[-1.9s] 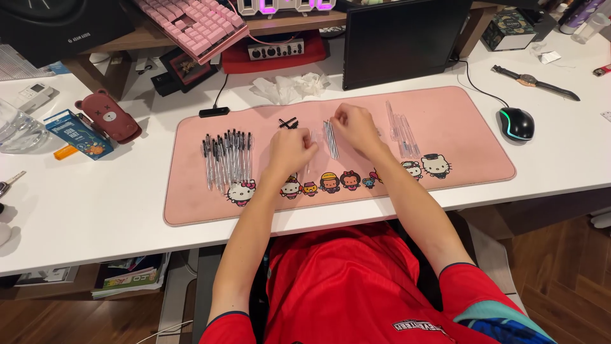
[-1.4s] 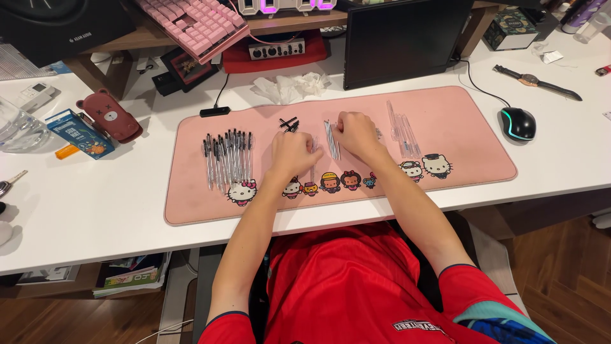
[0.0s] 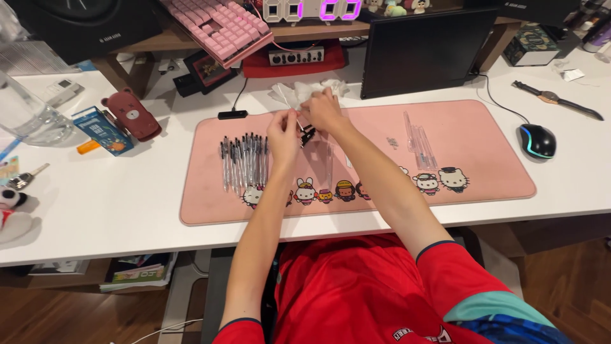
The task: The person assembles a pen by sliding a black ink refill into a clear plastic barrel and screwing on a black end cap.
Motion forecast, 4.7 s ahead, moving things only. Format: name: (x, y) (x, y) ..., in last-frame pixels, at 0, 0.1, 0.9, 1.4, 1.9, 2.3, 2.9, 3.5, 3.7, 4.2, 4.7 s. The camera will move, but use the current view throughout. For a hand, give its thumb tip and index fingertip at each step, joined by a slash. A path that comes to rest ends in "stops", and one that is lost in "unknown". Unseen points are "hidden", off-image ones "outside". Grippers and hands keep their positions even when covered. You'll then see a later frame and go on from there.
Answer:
thin ink refill: (290, 108) (291, 107) (289, 107) (294, 104) (320, 121) (325, 120) (329, 121) (340, 120) (334, 113) (327, 118) (330, 121)
crumpled white tissue: (292, 95) (296, 93) (312, 105) (314, 105) (324, 113) (327, 111) (334, 108) (361, 93) (361, 96) (332, 108) (336, 110)
left hand: (292, 111)/(299, 115) (293, 110)/(300, 113) (293, 113)/(299, 119) (299, 114)/(304, 118) (322, 122)/(323, 125) (322, 126)/(327, 132) (327, 124)/(333, 129) (333, 132)/(336, 136) (327, 126)/(332, 127) (325, 120)/(328, 122) (332, 127)/(334, 130)
right hand: (302, 111)/(303, 108) (305, 109)/(306, 108) (326, 101)/(320, 97) (320, 111)/(318, 101) (324, 116)/(324, 108) (326, 118)/(327, 109) (331, 107)/(331, 106) (361, 94)/(361, 91) (362, 98)/(363, 95) (335, 110)/(331, 105) (336, 111)/(334, 104)

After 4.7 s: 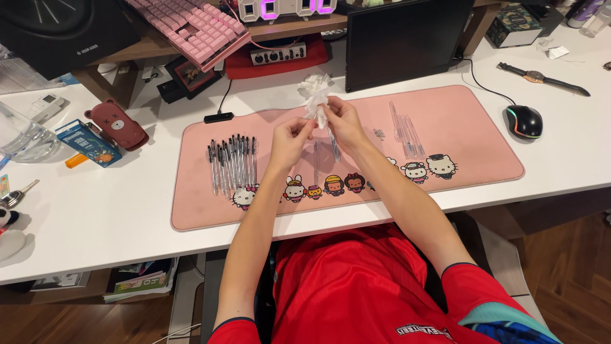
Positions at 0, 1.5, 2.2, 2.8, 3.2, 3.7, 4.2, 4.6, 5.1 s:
thin ink refill: (314, 116) (316, 117) (310, 127) (309, 112) (310, 118) (316, 115) (322, 109) (310, 115) (316, 119)
crumpled white tissue: (317, 104) (322, 102) (324, 102) (319, 96) (315, 109) (324, 102) (342, 88) (312, 100) (319, 101)
right hand: (320, 105)/(317, 98) (324, 102)/(322, 96) (329, 105)/(325, 102) (325, 98)/(323, 96) (311, 111)/(310, 105) (323, 101)/(323, 96) (341, 91)/(341, 87) (312, 108)/(311, 103) (321, 104)/(318, 99)

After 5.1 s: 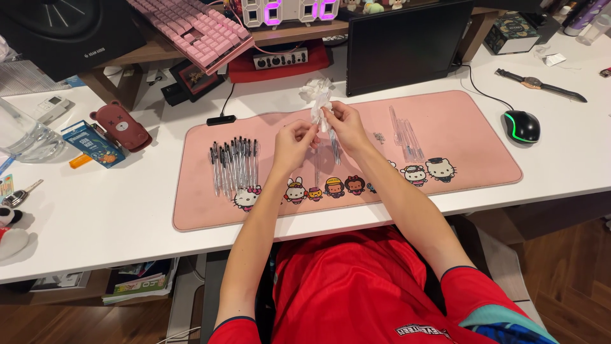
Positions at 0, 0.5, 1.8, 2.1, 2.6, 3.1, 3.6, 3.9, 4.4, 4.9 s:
thin ink refill: (317, 122) (324, 119) (320, 123) (325, 119) (306, 107) (307, 109) (319, 115) (327, 118) (340, 112) (341, 113)
crumpled white tissue: (321, 105) (335, 95) (330, 100) (339, 95) (345, 88) (321, 99) stops
left hand: (317, 127)/(319, 130) (318, 130)/(320, 134) (318, 131)/(319, 134) (319, 131)/(319, 134) (303, 120)/(306, 123) (304, 119)/(306, 124) (316, 127)/(319, 130) (322, 128)/(323, 135) (320, 149)/(308, 157) (323, 150)/(312, 157)
right hand: (322, 108)/(320, 103) (336, 97)/(335, 92) (332, 103)/(328, 98) (342, 96)/(339, 92) (347, 89)/(347, 85) (325, 85)/(332, 71) (324, 103)/(320, 103) (331, 104)/(328, 103) (348, 92)/(347, 92) (349, 91)/(349, 91)

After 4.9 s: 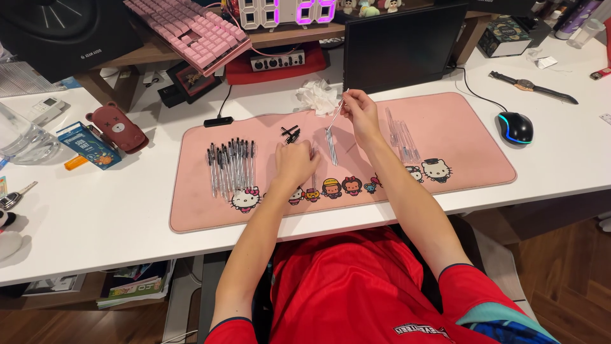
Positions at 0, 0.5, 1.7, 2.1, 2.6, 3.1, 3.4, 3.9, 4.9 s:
clear plastic pen barrel: (313, 167) (312, 164) (310, 149) (309, 150) (308, 147) (307, 143) stops
thin ink refill: (336, 115) (338, 113) (339, 107) (337, 108) (326, 115) (312, 132) (308, 139) hidden hidden
left hand: (319, 152)/(307, 158) (318, 155)/(308, 158) (317, 133)/(323, 133) (316, 133)/(322, 133) (314, 130)/(319, 131) (311, 129)/(317, 129) (310, 127)/(316, 127) (308, 125)/(314, 125) (309, 124)/(313, 123)
right hand: (344, 93)/(344, 94) (347, 93)/(346, 93) (358, 86)/(359, 77) (351, 88)/(352, 80) (335, 98)/(334, 92) (322, 108)/(318, 105) (320, 110)/(315, 109) (322, 108)/(313, 110) (313, 119)/(308, 106)

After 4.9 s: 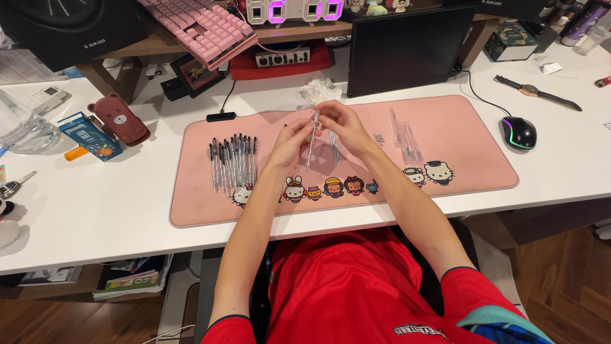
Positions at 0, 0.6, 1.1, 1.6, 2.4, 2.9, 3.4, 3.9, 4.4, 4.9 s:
clear plastic pen barrel: (312, 140) (328, 121) (339, 112) (315, 141) (312, 166) stops
crumpled white tissue: (319, 94) (319, 94) (319, 94) (319, 94) (323, 97) (317, 94) (331, 78) (356, 81) (346, 86) (347, 85)
left hand: (314, 123)/(318, 122) (299, 112)/(329, 123) (298, 110)/(329, 125) (320, 129)/(321, 135) (319, 153)/(306, 156) (317, 138)/(302, 151) (283, 135)/(280, 127) (293, 138)/(298, 136) (295, 139)/(295, 136) (294, 134)/(296, 128)
right hand: (318, 117)/(313, 105) (341, 97)/(343, 87) (354, 90)/(356, 81) (317, 128)/(316, 117) (327, 107)/(336, 94) (321, 103)/(321, 85) (338, 77)/(339, 76) (356, 83)/(359, 80) (349, 87)/(350, 85) (352, 87)/(353, 79)

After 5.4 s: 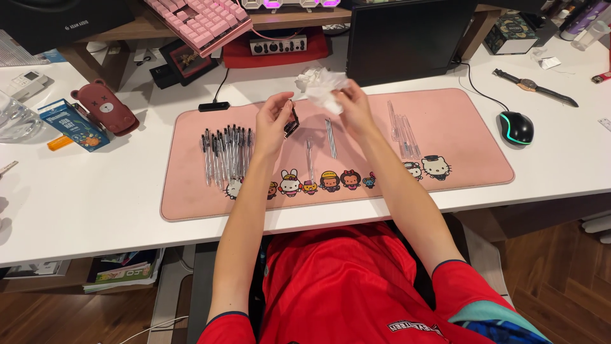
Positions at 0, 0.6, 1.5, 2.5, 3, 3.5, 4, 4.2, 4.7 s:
crumpled white tissue: (326, 89) (303, 112) (314, 105) (314, 103) (315, 103) (316, 102) (312, 109) (318, 100) (313, 109)
black pen cap: (290, 101) (296, 113) (309, 110) (309, 109) (308, 111) (308, 108) (291, 97) (286, 99) (307, 110)
left hand: (290, 101)/(291, 92) (306, 114)/(293, 107) (306, 109)/(303, 113) (305, 108)/(303, 119) (311, 112)/(304, 117) (309, 110)/(306, 109) (281, 94)/(285, 99) (282, 96)/(277, 96) (309, 110)/(308, 112)
right hand: (330, 91)/(333, 81) (304, 120)/(301, 108) (317, 104)/(315, 105) (315, 104)/(314, 106) (316, 103)/(315, 105) (315, 101)/(315, 104) (311, 107)/(312, 107) (323, 99)/(322, 99) (309, 108)/(310, 107)

